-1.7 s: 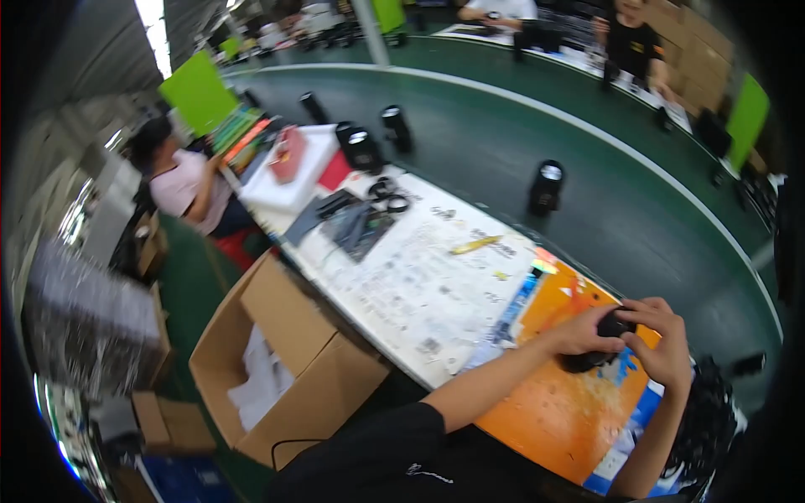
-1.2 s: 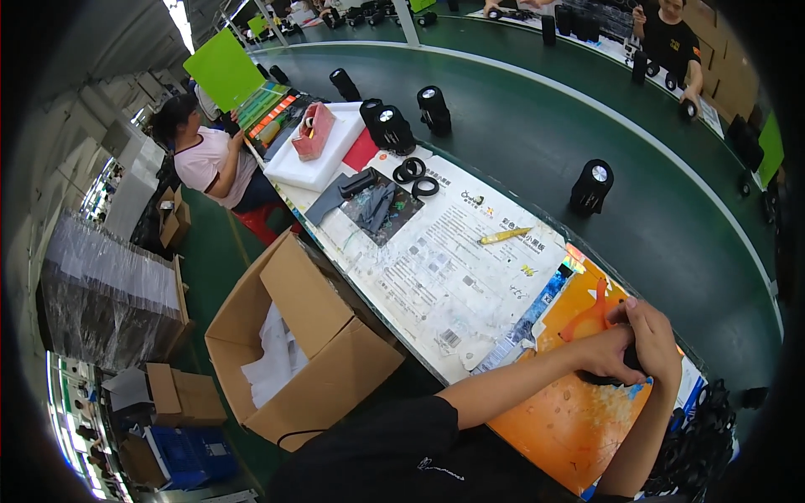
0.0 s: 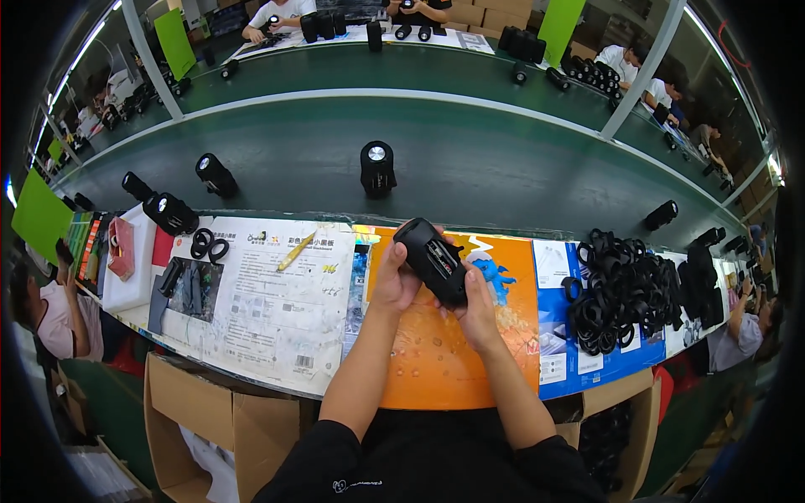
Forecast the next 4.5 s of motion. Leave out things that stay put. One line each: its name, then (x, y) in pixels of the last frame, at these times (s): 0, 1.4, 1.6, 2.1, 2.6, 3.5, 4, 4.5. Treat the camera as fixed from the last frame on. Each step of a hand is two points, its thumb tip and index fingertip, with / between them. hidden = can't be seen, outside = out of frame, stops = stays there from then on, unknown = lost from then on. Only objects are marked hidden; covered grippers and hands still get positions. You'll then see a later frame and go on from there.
black cylindrical speaker: (433, 262) (597, 186) stops
black cylindrical speaker: (377, 169) (419, 254) (401, 253) (404, 260) (409, 262) (426, 271) (438, 271) (428, 269)
black plastic ring: hidden hidden hidden hidden hidden hidden (552, 244) (502, 285)
left hand: (402, 246)/(431, 223) (415, 219)/(421, 214) (397, 223)/(397, 206) (400, 243)/(416, 221) (416, 248)/(422, 223) (434, 257)/(448, 239) (445, 259)/(451, 239) (429, 246)/(442, 234)
right hand: (473, 268)/(453, 258) (427, 277)/(436, 252) (414, 286)/(438, 244) (414, 294)/(432, 253) (420, 292)/(435, 253) (575, 252)/(575, 250) (556, 236)/(562, 233) (505, 297)/(503, 268)

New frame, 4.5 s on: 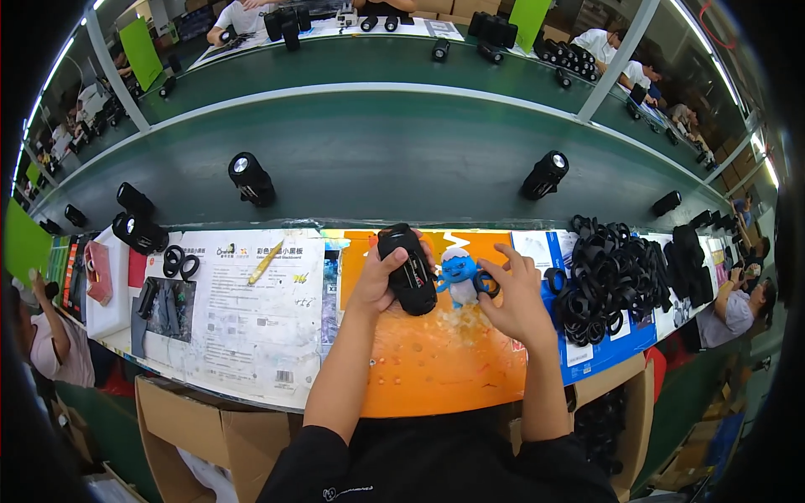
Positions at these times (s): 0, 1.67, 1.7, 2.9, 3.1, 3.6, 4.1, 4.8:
black cylindrical speaker: (407, 268) (426, 271) (431, 272) (418, 296) (424, 294) (419, 283) (439, 282) (433, 284)
black plastic ring: (485, 284) (489, 286) (489, 286) (444, 253) (447, 256) (442, 255) hidden hidden
left hand: (404, 250)/(417, 234) (412, 259)/(414, 238) (412, 260)/(414, 240) (453, 286)/(446, 245) (457, 286)/(448, 245) (456, 285)/(448, 240) (460, 291)/(452, 259) (400, 234)/(425, 212)
right hand: (489, 296)/(485, 265) (424, 299)/(435, 273) (434, 297)/(441, 273) (460, 271)/(454, 260) (463, 275)/(453, 262) (464, 274)/(435, 265) (398, 223)/(405, 246) (462, 244)/(442, 242)

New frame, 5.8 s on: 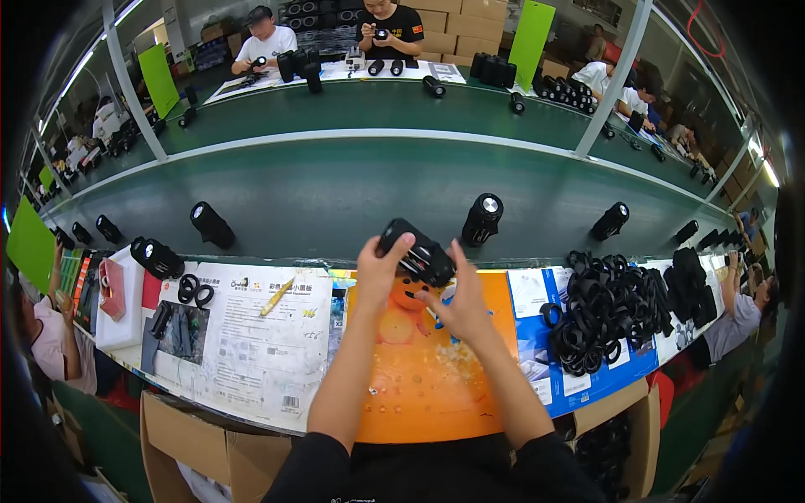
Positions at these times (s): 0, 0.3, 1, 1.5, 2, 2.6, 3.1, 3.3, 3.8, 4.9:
black cylindrical speaker: (416, 253) (410, 294) (400, 293) (393, 295) (393, 295) (401, 298) (406, 298) (414, 295) (420, 298) (420, 304)
left hand: (408, 234)/(401, 239) (397, 273)/(405, 266) (389, 288)/(399, 263) (365, 294)/(397, 261) (380, 286)/(394, 260) (388, 291)/(404, 266) (394, 290)/(411, 271) (392, 284)/(409, 266) (402, 284)/(412, 275) (426, 290)/(423, 271)
right hand: (422, 290)/(454, 244) (414, 317)/(422, 301) (407, 335)/(418, 299) (402, 339)/(416, 301) (405, 333)/(416, 297) (407, 334)/(418, 298) (406, 334)/(425, 292) (405, 331)/(423, 292) (528, 306)/(536, 302) (450, 302)/(452, 294)

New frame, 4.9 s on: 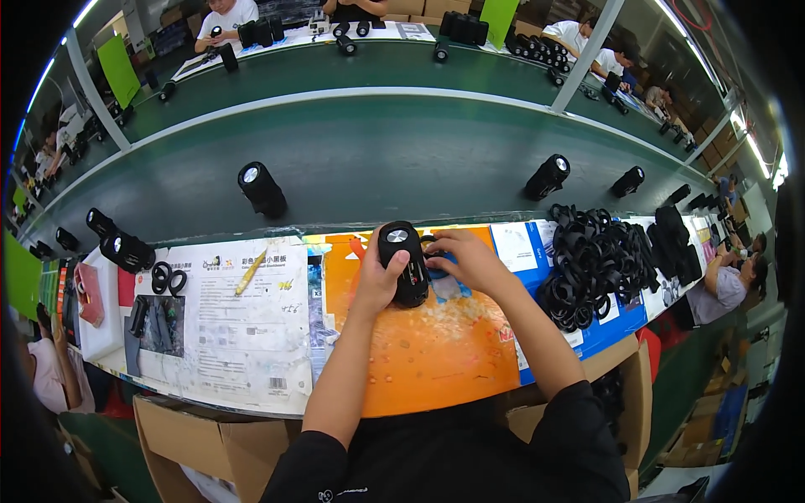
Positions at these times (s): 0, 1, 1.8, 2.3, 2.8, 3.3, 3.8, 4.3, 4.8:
black cylindrical speaker: (404, 264) (405, 271) (403, 269) (412, 274) (417, 275) (406, 279) (388, 248) (397, 249) (403, 245)
left hand: (407, 250)/(402, 230) (435, 266)/(421, 234) (436, 264)/(421, 234) (445, 272)/(430, 238) (451, 278)/(438, 259) (424, 256)/(411, 224) (368, 230)/(375, 217) (380, 242)/(377, 229) (360, 236)/(383, 221)
right hand: (433, 261)/(434, 252) (437, 249)/(434, 245) (447, 254)/(410, 249) (434, 240)/(418, 240) (390, 240)/(390, 249) (434, 186)/(415, 191) (385, 284)/(407, 233) (394, 286)/(406, 241) (391, 286)/(402, 251)

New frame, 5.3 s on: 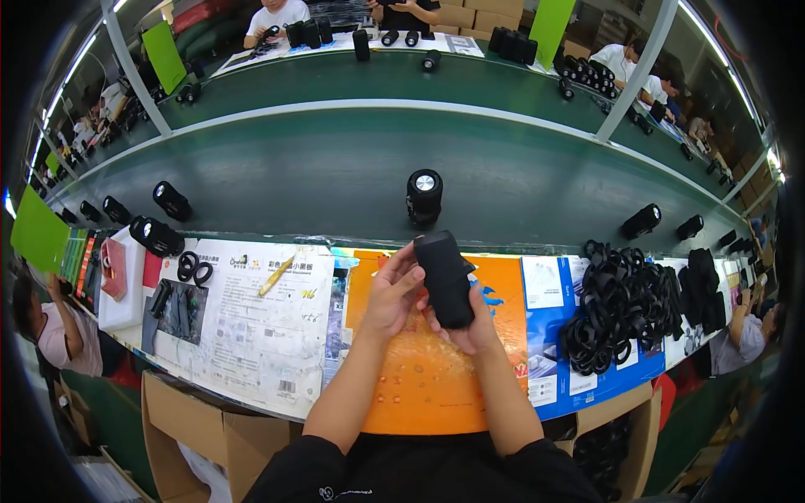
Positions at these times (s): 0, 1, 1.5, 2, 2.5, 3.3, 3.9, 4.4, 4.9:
black cylindrical speaker: (444, 279) (588, 211) stops
black cylindrical speaker: (424, 197) (393, 255) (408, 275) (405, 270) (410, 275) (410, 272) (419, 273) (426, 282) (433, 283)
left hand: (418, 267)/(422, 244) (394, 227)/(392, 226) (401, 254)/(409, 237) (390, 268)/(410, 238) (411, 271)/(419, 249) (387, 259)/(406, 239) (399, 267)/(417, 241) (393, 259)/(411, 245) (403, 265)/(416, 247)
right hand: (475, 288)/(431, 279) (487, 218)/(491, 198) (410, 310)/(428, 270) (407, 314)/(427, 274) (412, 314)/(423, 283) (407, 311)/(426, 271) (412, 313)/(431, 273) (521, 269)/(527, 267) (623, 295)/(625, 292)

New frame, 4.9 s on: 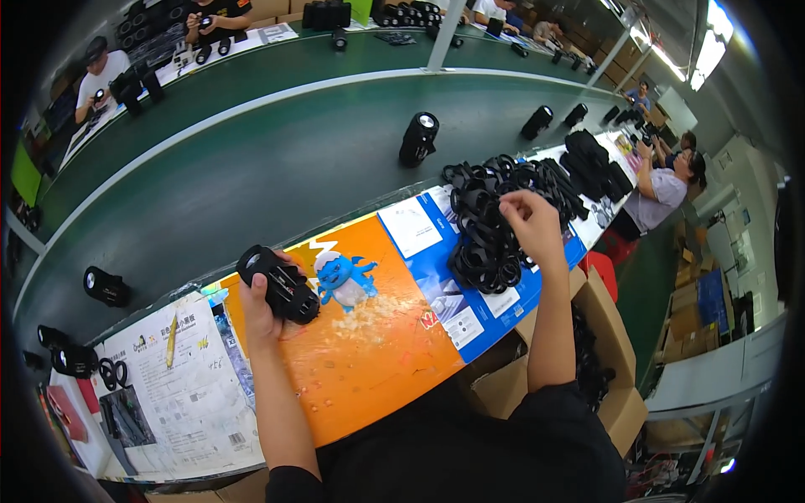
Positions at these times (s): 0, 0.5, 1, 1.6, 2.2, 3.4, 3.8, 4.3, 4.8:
black cylindrical speaker: (279, 284) (283, 281) (283, 280) (282, 280) (284, 282) (303, 282) (303, 284) (316, 286) (303, 279)
black plastic ring: hidden (499, 244) (381, 273) (332, 281) (343, 271) (295, 251) (295, 255) hidden hidden
left hand: (260, 274)/(271, 250) (266, 272)/(273, 243) (264, 266)/(273, 241) (256, 263)/(276, 247) (265, 264)/(278, 241) (318, 271)/(303, 239) (319, 273)/(305, 241) (338, 281)/(309, 240) (288, 261)/(300, 245)
right hand: (505, 205)/(506, 201) (487, 242)/(493, 233) (378, 292)/(381, 277) (354, 277)/(337, 270) (356, 282)/(351, 274) (318, 258)/(283, 257) (318, 265)/(284, 262) (253, 249)/(271, 268) (291, 198)/(277, 214)

